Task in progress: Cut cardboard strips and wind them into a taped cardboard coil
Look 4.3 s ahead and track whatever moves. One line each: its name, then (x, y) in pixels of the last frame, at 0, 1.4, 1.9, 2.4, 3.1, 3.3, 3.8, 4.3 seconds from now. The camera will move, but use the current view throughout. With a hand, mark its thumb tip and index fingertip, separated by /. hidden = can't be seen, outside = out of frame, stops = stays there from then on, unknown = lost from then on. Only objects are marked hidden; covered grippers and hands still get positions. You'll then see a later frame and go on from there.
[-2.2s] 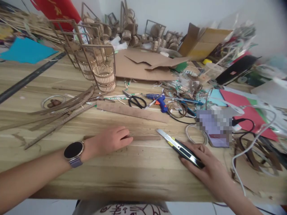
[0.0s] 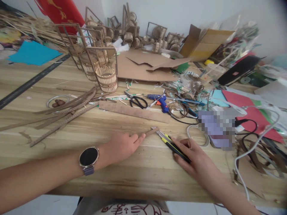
black and yellow utility knife: (173, 147) (171, 149) (169, 150) (168, 150) (167, 153) (165, 155) (163, 159) (165, 142)
narrow brown cardboard strip: (124, 147) (126, 151) (126, 151) (126, 152) (127, 152) (127, 152) (126, 152) (134, 146)
left hand: (129, 140)/(143, 136) (137, 148)/(161, 135) (138, 147)/(160, 134) (139, 146)/(158, 133) (135, 149)/(158, 134) (135, 150)/(158, 135) (135, 149)/(148, 139) (138, 136)/(143, 138)
right hand: (176, 152)/(168, 138) (174, 154)/(165, 140) (172, 156)/(165, 142) (170, 154)/(162, 140) (172, 158)/(162, 143) (170, 161)/(159, 145) (168, 165)/(157, 149) (169, 149)/(162, 135)

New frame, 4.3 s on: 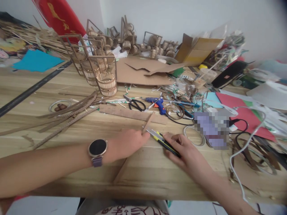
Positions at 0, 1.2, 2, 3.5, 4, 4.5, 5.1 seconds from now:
black and yellow utility knife: (164, 143) (163, 145) (159, 155) (165, 156) (165, 154) (165, 156) (172, 155)
narrow brown cardboard strip: (133, 148) (136, 145) (137, 145) (141, 147) (142, 146) (142, 145) (149, 144)
left hand: (138, 138)/(142, 140) (143, 142)/(153, 122) (144, 140)/(152, 122) (146, 140)/(153, 132) (147, 139)/(153, 131) (147, 138)/(154, 131) (148, 154)/(157, 130)
right hand: (168, 150)/(160, 136) (168, 151)/(158, 138) (167, 162)/(154, 147) (173, 161)/(158, 148) (174, 159)/(159, 146) (175, 163)/(159, 149) (179, 159)/(165, 146)

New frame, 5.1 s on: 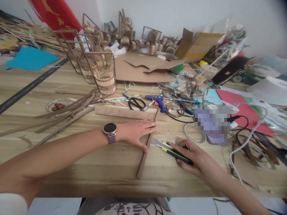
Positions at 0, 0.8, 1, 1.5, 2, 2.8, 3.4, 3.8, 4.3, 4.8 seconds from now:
black and yellow utility knife: (173, 152) (169, 152) (170, 154) (170, 153) (178, 155) (157, 143) (149, 142) (147, 143) (163, 142) (155, 141)
narrow brown cardboard strip: (149, 142) (150, 142) (150, 142) (147, 132) (145, 131) (141, 144) (138, 144) stops
left hand: (149, 152)/(157, 128) (148, 157)/(157, 128) (147, 156)/(157, 128) (149, 150)/(149, 129) (122, 138)/(124, 141) (120, 150)/(125, 151) (123, 150)/(126, 149) (122, 150)/(126, 149) (120, 150)/(125, 149) (117, 152)/(117, 152)
right hand: (180, 156)/(166, 144) (177, 158)/(163, 145) (178, 160)/(163, 147) (174, 159)/(163, 144) (185, 163)/(176, 153) (161, 143)/(156, 139) (164, 137)/(154, 139) (163, 141)/(154, 143) (182, 138)/(167, 140) (159, 141)/(157, 139)

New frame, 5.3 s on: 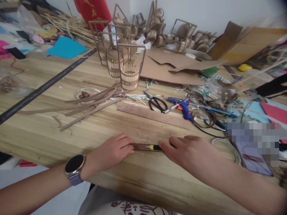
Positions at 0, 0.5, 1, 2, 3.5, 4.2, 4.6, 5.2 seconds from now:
black and yellow utility knife: (158, 148) (185, 151) (155, 148) (169, 151) (156, 131) (158, 123) stops
narrow brown cardboard strip: (147, 148) (154, 148) (145, 148) (150, 150) (152, 150) (154, 153) (152, 177) (189, 128)
narrow brown cardboard strip: hidden hidden hidden hidden (152, 141) (148, 141) (150, 135) (146, 129)
left hand: (134, 150)/(133, 151) (133, 150)/(131, 151) (129, 148)/(132, 149) (127, 149)/(130, 148) (137, 156)/(140, 154) (134, 158)/(139, 155) (136, 159)/(138, 160) (133, 128)/(135, 121)
right hand: (176, 148)/(165, 148) (203, 150)/(188, 150) (163, 148)/(162, 147) (178, 150)/(176, 150) (159, 137)/(160, 132) (152, 140)/(154, 141) (158, 131)/(156, 134) (180, 105)/(181, 112)

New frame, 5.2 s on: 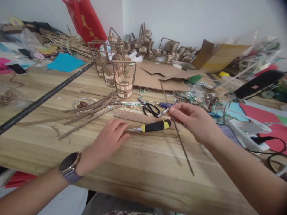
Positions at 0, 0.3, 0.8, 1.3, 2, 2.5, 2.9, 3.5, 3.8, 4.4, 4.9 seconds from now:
narrow brown cardboard strip: (177, 128) (162, 124) (152, 116) (146, 116) (147, 118) (147, 117) (145, 109) (148, 112) (149, 115) (149, 116) (149, 120)
left hand: (129, 132)/(131, 125) (171, 159)/(168, 157) (165, 138)/(163, 140) (162, 137)/(158, 140) (162, 136)/(157, 140) (162, 137)/(157, 139) (160, 140)/(157, 141) (160, 141)/(158, 141) (160, 141)/(159, 141) (160, 141)/(159, 141) (162, 138)/(161, 141)
right hand: (167, 109)/(169, 115) (157, 96)/(159, 104) (166, 144)/(162, 148) (161, 149)/(157, 150) (161, 149)/(156, 150) (162, 149)/(156, 151) (159, 149)/(156, 154) (158, 149)/(157, 157) (158, 149)/(158, 157) (159, 149)/(156, 156) (162, 149)/(157, 152)

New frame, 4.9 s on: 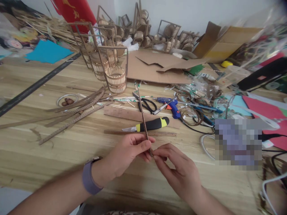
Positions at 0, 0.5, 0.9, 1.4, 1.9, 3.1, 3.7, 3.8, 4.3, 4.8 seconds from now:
narrow brown cardboard strip: (143, 119) (143, 120) (142, 120) (142, 119) (143, 119) (166, 120) (162, 127) (162, 127) stops
left hand: (157, 142)/(157, 143) (157, 142)/(155, 143) (156, 143)/(153, 144) (157, 143)/(154, 144) (158, 144)/(155, 144) (146, 158)/(148, 163) (146, 158)/(146, 165) (145, 159)/(147, 165) (147, 157)/(147, 164) (146, 156)/(150, 162)

